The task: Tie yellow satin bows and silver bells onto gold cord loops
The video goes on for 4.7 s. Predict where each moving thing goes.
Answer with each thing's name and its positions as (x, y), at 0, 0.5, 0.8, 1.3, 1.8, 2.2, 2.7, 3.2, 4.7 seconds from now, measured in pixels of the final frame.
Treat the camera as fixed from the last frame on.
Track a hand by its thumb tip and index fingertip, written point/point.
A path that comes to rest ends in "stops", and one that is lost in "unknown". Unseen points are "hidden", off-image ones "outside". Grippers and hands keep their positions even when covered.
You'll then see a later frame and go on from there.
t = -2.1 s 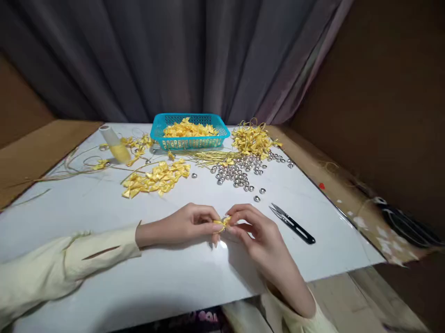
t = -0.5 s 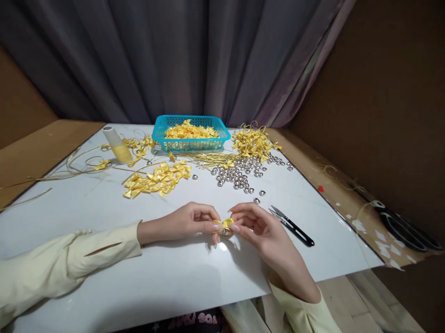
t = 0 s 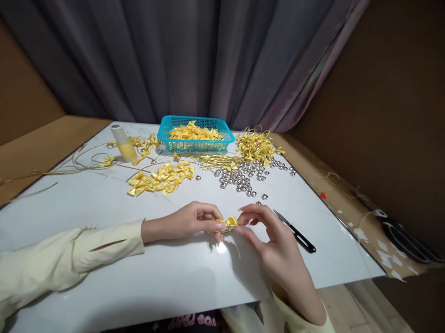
yellow satin bow with silver bell: (228, 224) (227, 225) (226, 229) (226, 229) (223, 205) (228, 211) (224, 207) (229, 232) (229, 235)
gold cord loop: (226, 231) (225, 232) (224, 237) (224, 235) (213, 219) (211, 225) (220, 216) (221, 242) (221, 243)
left hand: (226, 227)/(224, 232) (225, 230)/(224, 236) (227, 234)/(224, 241) (226, 234)/(225, 240) (220, 206)/(219, 212) (225, 215)/(223, 220) (222, 212)/(221, 217) (224, 237)/(224, 240) (225, 236)/(224, 243)
right hand: (241, 225)/(241, 216) (234, 228)/(232, 230) (235, 230)/(230, 236) (234, 232)/(229, 235) (216, 234)/(224, 221) (208, 228)/(204, 247) (229, 223)/(227, 219) (228, 233)/(234, 245) (235, 240)/(235, 228)

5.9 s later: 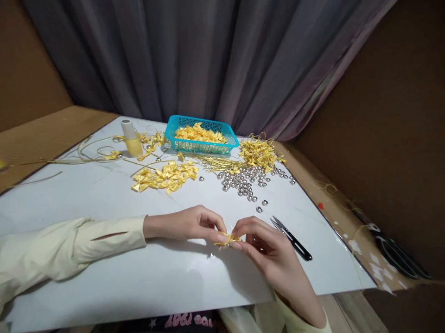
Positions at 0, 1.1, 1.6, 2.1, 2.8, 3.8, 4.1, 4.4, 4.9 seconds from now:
yellow satin bow with silver bell: (229, 239) (229, 222) (229, 216) (229, 219) (229, 231) stops
gold cord loop: (222, 245) (233, 229) (226, 225) (225, 233) (226, 243) (229, 248) (230, 246) (228, 242) (227, 238)
left hand: (226, 241)/(223, 247) (227, 224)/(224, 230) (226, 217)/(224, 224) (227, 220)/(226, 227) (227, 233)/(227, 237) (227, 233)/(224, 239) (226, 227)/(225, 237) stops
right hand: (235, 239)/(233, 244) (237, 243)/(251, 268) (232, 243)/(239, 268) (234, 231)/(230, 235) (237, 231)/(229, 234) (231, 227)/(229, 231) (232, 226)/(231, 228) (232, 227)/(229, 225) (242, 234)/(233, 233)

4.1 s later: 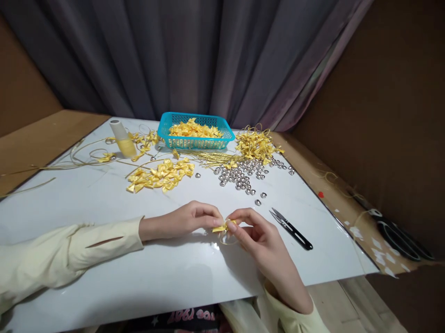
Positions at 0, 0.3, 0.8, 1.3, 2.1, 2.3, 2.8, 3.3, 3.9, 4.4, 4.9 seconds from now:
yellow satin bow with silver bell: (225, 227) (225, 227) (225, 226) (224, 214) (211, 181) (208, 179) (208, 179) (213, 190) stops
gold cord loop: (227, 242) (225, 238) (223, 234) (231, 219) (222, 205) (219, 205) (219, 205) (219, 208) (207, 210) (152, 243) (203, 223)
left hand: (223, 223)/(222, 233) (223, 226)/(223, 235) (223, 225)/(221, 233) (221, 208)/(220, 216) (209, 182)/(207, 185) (206, 179)/(204, 182) (207, 181)/(205, 183) (206, 189)/(209, 182) (183, 275)/(205, 236) (144, 298)/(161, 292) (162, 223)/(169, 218)
right hand: (228, 221)/(228, 223) (229, 222)/(226, 221) (239, 229)/(229, 229) (238, 221)/(237, 225) (255, 208)/(251, 207) (265, 207)/(263, 195) (239, 229)/(219, 232) (232, 241)/(198, 227) (242, 227)/(216, 218) (246, 222)/(229, 216) (174, 292)/(166, 242)

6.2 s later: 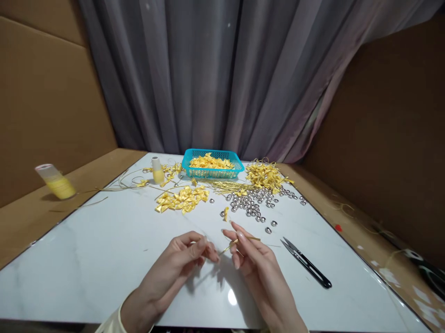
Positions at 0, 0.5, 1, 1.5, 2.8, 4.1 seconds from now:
gold cord loop: (231, 245) (227, 273) (236, 284) (236, 293) (233, 293) (239, 319)
left hand: (212, 240)/(208, 251) (217, 249)/(213, 263) (229, 271)/(224, 277) (236, 308)/(226, 302) (233, 300)/(232, 292) (236, 324)/(237, 328)
right hand: (237, 232)/(228, 230) (258, 257)/(238, 242) (248, 269)/(239, 261) (238, 279)/(236, 258) (236, 298)/(236, 314) outside

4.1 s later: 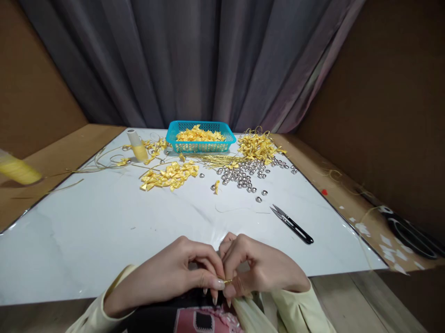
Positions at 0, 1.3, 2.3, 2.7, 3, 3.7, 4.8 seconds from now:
gold cord loop: (227, 281) (228, 273) (228, 271) (225, 271) (226, 270) (221, 269) (221, 261)
left hand: (224, 285)/(225, 287) (221, 278)/(222, 288) (219, 276)/(221, 280) (219, 277)/(221, 279) (220, 273)/(224, 279) (218, 269)/(221, 275) (218, 263)/(220, 269)
right hand: (219, 298)/(231, 305) (224, 283)/(224, 283) (225, 279)/(222, 280) (224, 277)/(222, 279) (225, 277)/(223, 278) (224, 271)/(221, 272) (228, 264)/(220, 268)

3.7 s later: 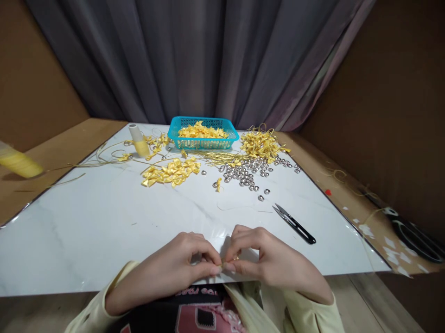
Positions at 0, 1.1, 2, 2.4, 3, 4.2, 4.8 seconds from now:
gold cord loop: (222, 266) (222, 259) (212, 244) (216, 232) (214, 238) (233, 206) (242, 202)
left hand: (219, 267)/(221, 273) (219, 261)/(221, 266) (210, 242)/(213, 251) (210, 227)/(212, 235) (208, 230)/(206, 238) (229, 204)/(227, 210) (234, 173)/(218, 177)
right hand: (225, 269)/(222, 270) (230, 262)/(221, 266) (221, 243)/(210, 252) (226, 229)/(210, 236) (219, 238)/(214, 246) (249, 212)/(232, 208) (262, 210)/(248, 207)

